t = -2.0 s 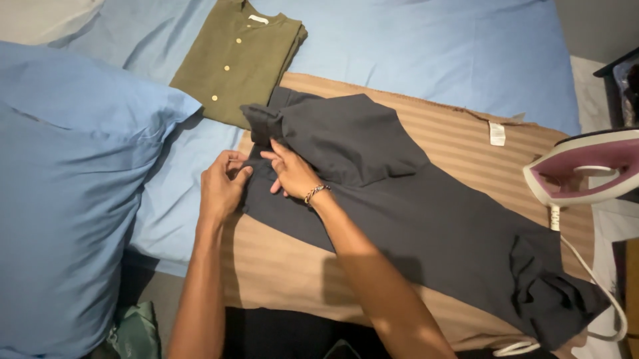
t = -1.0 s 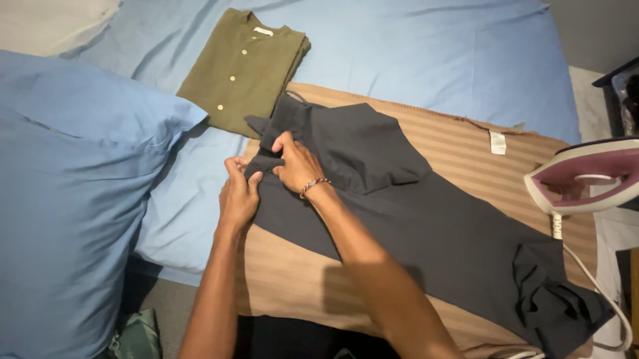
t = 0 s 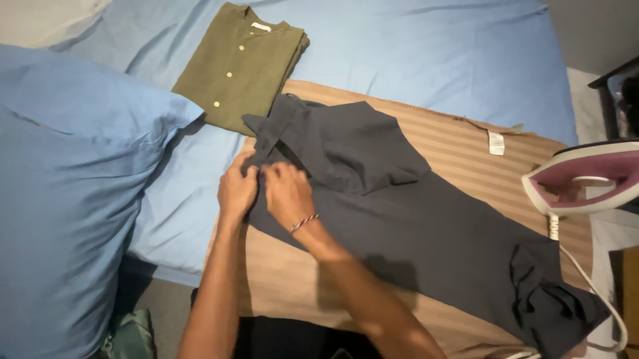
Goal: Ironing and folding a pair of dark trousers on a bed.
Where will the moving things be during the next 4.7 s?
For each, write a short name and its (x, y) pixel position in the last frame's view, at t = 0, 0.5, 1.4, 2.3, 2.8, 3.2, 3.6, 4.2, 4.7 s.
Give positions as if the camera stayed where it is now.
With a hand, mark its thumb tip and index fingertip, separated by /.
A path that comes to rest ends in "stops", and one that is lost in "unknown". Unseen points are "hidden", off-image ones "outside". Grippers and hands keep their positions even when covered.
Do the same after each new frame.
dark grey trousers: (409, 207) (406, 207) (405, 208) (392, 204) (392, 204) (392, 204) (392, 204) (392, 196) (408, 208)
pink and white iron: (582, 181) (582, 181) (582, 181) (582, 181) (582, 181) (595, 157) (495, 183) (388, 233) (331, 219)
left hand: (255, 167)/(252, 151) (281, 140)/(262, 119) (247, 161)/(237, 152) (371, 244)/(367, 229) (523, 250)/(526, 223) (523, 249)/(526, 240) (373, 254)/(378, 246) (246, 202)/(230, 195) (238, 203)/(234, 207)
right hand: (268, 184)/(265, 168) (270, 205)/(255, 191) (286, 193)/(288, 181) (389, 233)/(406, 206) (598, 207)/(638, 214) (623, 162)/(617, 168) (498, 180)/(510, 166) (363, 231)/(382, 216) (296, 209)/(315, 203)

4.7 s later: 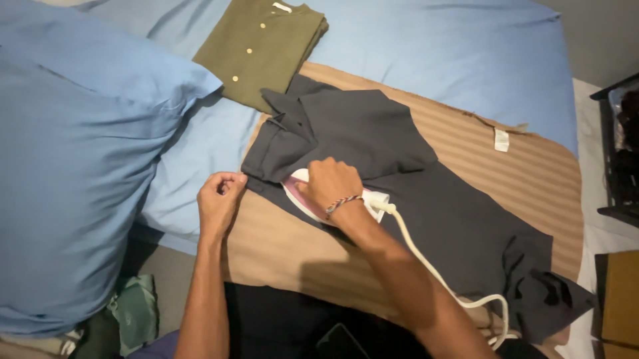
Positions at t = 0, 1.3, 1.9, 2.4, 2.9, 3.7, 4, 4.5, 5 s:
dark grey trousers: (404, 194) (402, 196) (399, 194) (395, 188) (395, 188) (395, 188) (390, 186) (370, 188) (373, 189)
pink and white iron: (329, 199) (320, 221) (314, 205) (421, 228) (432, 231) (468, 239) (466, 233) (399, 171) (435, 196)
left hand: (240, 176)/(236, 179) (236, 177)/(232, 190) (234, 176)/(230, 190) (222, 181)/(219, 187) (326, 207)/(302, 182) (361, 185)/(351, 184) (401, 144)/(392, 138) (347, 145)/(337, 120) (357, 114)/(347, 110)
right hand: (298, 184)/(317, 180) (292, 220)/(307, 208) (282, 196)/(297, 189) (398, 214)/(419, 210) (409, 215)/(430, 211) (454, 218)/(472, 218) (453, 210)/(473, 212) (387, 144)/(401, 146) (424, 172)/(444, 174)

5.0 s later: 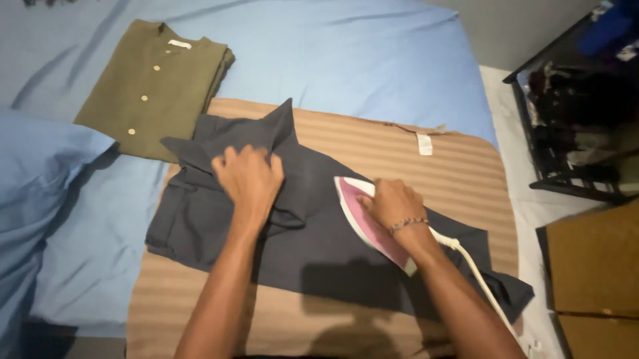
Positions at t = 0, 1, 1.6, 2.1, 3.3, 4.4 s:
dark grey trousers: (319, 214) (319, 214) (319, 214) (319, 214) (330, 230) (335, 238)
pink and white iron: (377, 219) (391, 232) (388, 252) (363, 266) (365, 303) (235, 285)
left hand: (274, 155)/(264, 152) (252, 185)/(243, 187) (264, 259)/(261, 243) (241, 253)/(225, 245) (181, 263)/(186, 255) (109, 276)/(118, 264)
right hand: (358, 201)/(379, 198) (369, 223)/(388, 214) (365, 248)/(377, 231) (338, 260)/(350, 242) (343, 306)/(355, 284) (199, 281)/(213, 269)

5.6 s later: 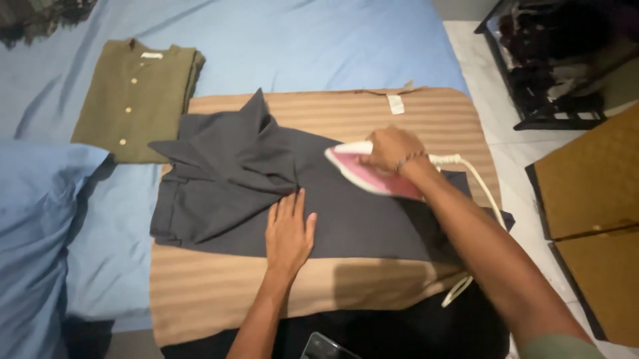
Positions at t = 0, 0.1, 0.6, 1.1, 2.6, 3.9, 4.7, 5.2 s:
dark grey trousers: (315, 194) (315, 194) (315, 194) (315, 194) (315, 194) (335, 203) (271, 184) (284, 190)
pink and white iron: (379, 170) (382, 192) (431, 161) (345, 143) (458, 96) (464, 98) stops
left hand: (315, 214)/(301, 190) (308, 214)/(297, 193) (308, 210)/(295, 190) (297, 209)/(289, 200) (393, 174)/(381, 148) (367, 147)/(355, 143) (210, 117)/(199, 101) (313, 175)/(302, 151)
right hand: (360, 160)/(375, 151) (364, 187)/(373, 178) (410, 150)/(427, 144) (324, 138)/(332, 118) (475, 88)/(477, 91) (370, 261)/(372, 244) (217, 250)/(200, 238) (395, 209)/(420, 170)

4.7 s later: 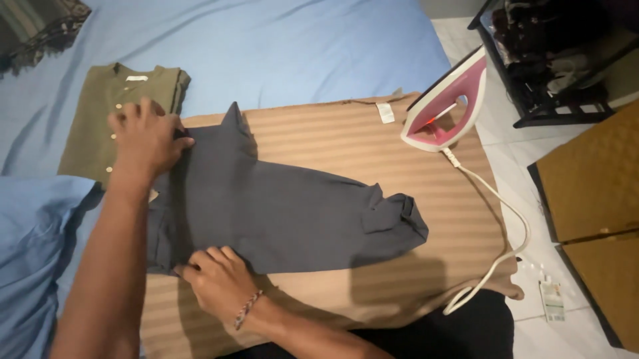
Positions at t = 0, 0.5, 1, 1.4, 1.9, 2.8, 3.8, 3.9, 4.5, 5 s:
dark grey trousers: (255, 204) (262, 212) (266, 209) (273, 204) (281, 218) (293, 210) (288, 208) stops
left hand: (192, 143)/(181, 129) (292, 195)/(279, 171) (318, 251)/(317, 219) (167, 220)/(158, 206) (260, 183)/(263, 165) (304, 201)/(299, 180) (360, 203)/(351, 177) (346, 194)/(346, 168) (326, 160)/(319, 154) (305, 185)/(294, 164)
right hand: (199, 277)/(181, 266) (381, 222)/(402, 181) (396, 201)/(408, 196) (439, 196)/(451, 197) (436, 204)/(449, 199) (481, 190)/(499, 193) (404, 202)/(402, 186) (403, 183)/(400, 170) (399, 177)/(404, 162) (456, 137)/(483, 121)

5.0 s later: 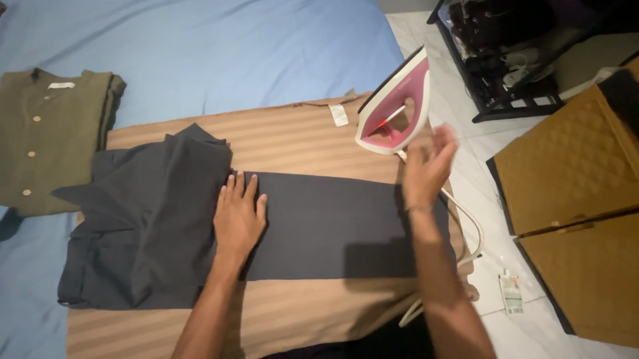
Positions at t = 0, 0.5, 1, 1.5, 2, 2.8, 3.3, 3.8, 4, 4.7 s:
dark grey trousers: (240, 224) (240, 224) (227, 220) (232, 222) (230, 222) (234, 222) (232, 222) (236, 225) (238, 224) (237, 231)
pink and white iron: (395, 108) (352, 153) (277, 240) (283, 256) (326, 249) (336, 231) (286, 185) (329, 220) (367, 196) (376, 246)
left hand: (263, 197)/(251, 176) (177, 210)/(144, 198) (169, 210)/(159, 219) (163, 209)/(155, 232) (156, 209)/(152, 232) (154, 210)/(154, 229) (149, 213)/(149, 230) (152, 214)/(150, 229) (154, 216)/(151, 227) (263, 223)/(252, 199)
right hand: (414, 142)/(440, 125) (326, 148)/(346, 136) (238, 248)/(257, 229) (238, 271)/(263, 247) (283, 249)/(303, 230) (295, 232)/(317, 219) (246, 178)/(270, 167) (287, 219)/(308, 201) (329, 185)/(350, 170) (337, 258)/(349, 236)

